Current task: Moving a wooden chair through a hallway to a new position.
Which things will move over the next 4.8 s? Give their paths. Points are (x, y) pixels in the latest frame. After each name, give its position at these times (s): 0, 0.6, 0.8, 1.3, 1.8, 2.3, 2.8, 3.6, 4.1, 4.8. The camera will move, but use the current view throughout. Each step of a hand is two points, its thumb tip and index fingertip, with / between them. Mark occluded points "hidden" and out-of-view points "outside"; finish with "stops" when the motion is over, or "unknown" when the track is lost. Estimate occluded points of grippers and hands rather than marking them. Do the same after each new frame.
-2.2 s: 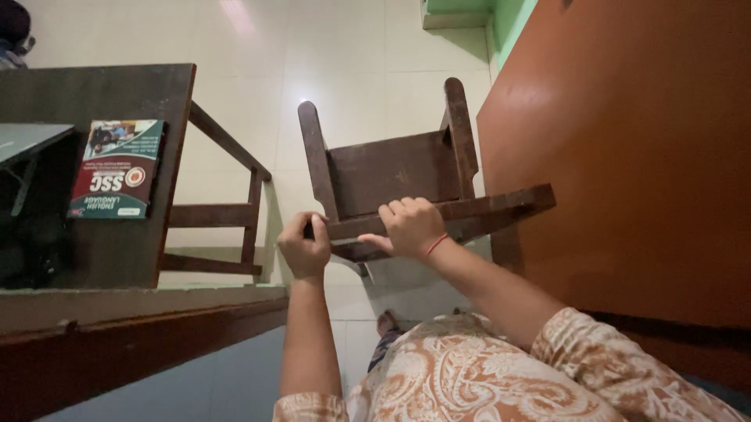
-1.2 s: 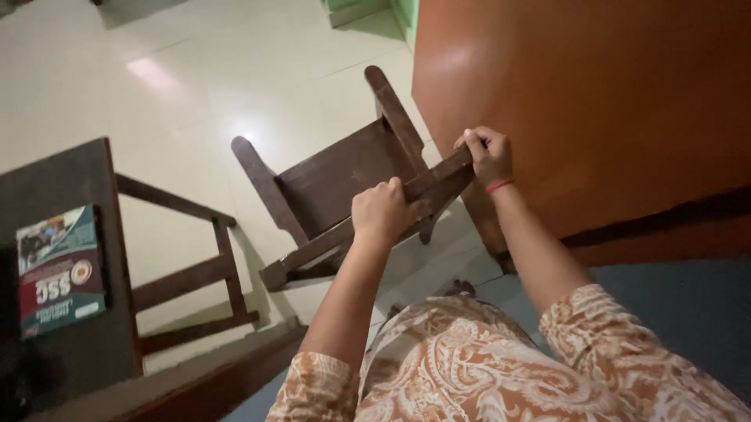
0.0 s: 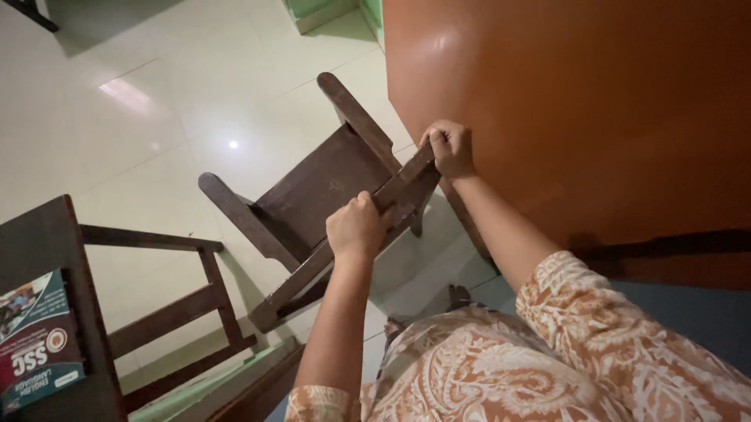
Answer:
dark wooden armchair: (331, 202) (304, 227) (301, 224) (289, 232) (289, 230) (264, 213) (251, 218) (234, 230) (233, 230) (246, 217)
left hand: (391, 210)/(368, 212) (338, 250)/(329, 249) (278, 269)/(274, 273) (230, 297)/(246, 296) (217, 291)/(235, 290) (187, 274)/(204, 271) (179, 261)/(192, 261) (242, 253)/(244, 273) (243, 257)/(246, 275) (249, 240)/(250, 259)
right hand: (431, 130)/(425, 144) (388, 195)/(393, 193) (320, 260)/(330, 227) (308, 284)/(330, 250) (291, 287)/(316, 255) (260, 269)/(286, 238) (262, 249)/(278, 218) (334, 165)/(344, 177) (333, 164)/(343, 174) (343, 146)/(347, 159)

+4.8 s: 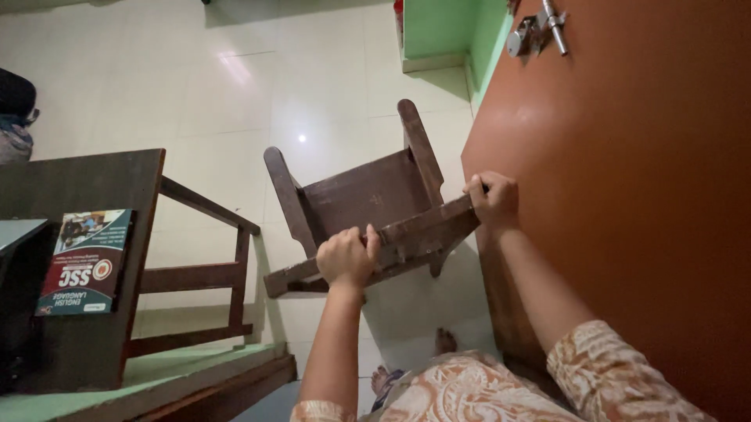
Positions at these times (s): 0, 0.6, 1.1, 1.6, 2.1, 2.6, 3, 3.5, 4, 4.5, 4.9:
dark wooden armchair: (371, 209) (366, 210) (345, 199) (340, 199) (351, 200) (342, 206) (344, 212) (349, 210) (350, 191) (341, 196) (333, 196)
left hand: (369, 229)/(358, 246) (363, 232)/(348, 237) (302, 221)/(302, 220) (286, 225)/(293, 226) (272, 225)/(282, 222) (244, 230)/(255, 227) (244, 226)/(241, 208) (342, 209)/(331, 226) (332, 205)/(327, 217) stops
right hand: (475, 176)/(469, 188) (473, 167)/(478, 173) (346, 229)/(357, 195) (352, 230)/(359, 204) (335, 238)/(353, 213) (316, 248)/(331, 220) (375, 217)/(382, 191) (442, 182)/(430, 194) (443, 181)/(432, 191) (438, 173)/(429, 183) (435, 169)/(425, 178)

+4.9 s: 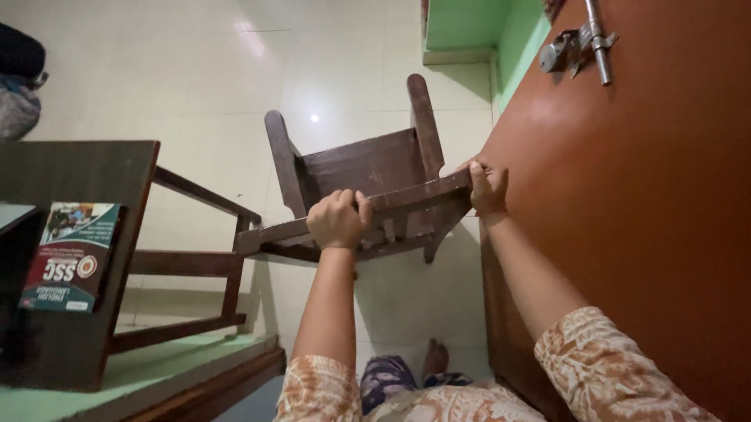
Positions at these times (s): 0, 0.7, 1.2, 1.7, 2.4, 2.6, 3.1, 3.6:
dark wooden armchair: (361, 182) (364, 195) (343, 195) (296, 175) (252, 115) (253, 107) (261, 106) (267, 132)
left hand: (357, 193)/(351, 204) (364, 201)/(342, 210) (277, 225)/(285, 232) (228, 205)/(237, 215) (165, 139)/(178, 146) (164, 135)/(177, 141) (163, 124)/(174, 130) (197, 130)/(176, 120)
right hand: (472, 164)/(459, 172) (464, 179)/(484, 165) (353, 238)/(370, 204) (301, 219)/(319, 188) (240, 154)/(262, 126) (234, 147)/(254, 118) (236, 140)/(253, 110) (326, 140)/(347, 114)

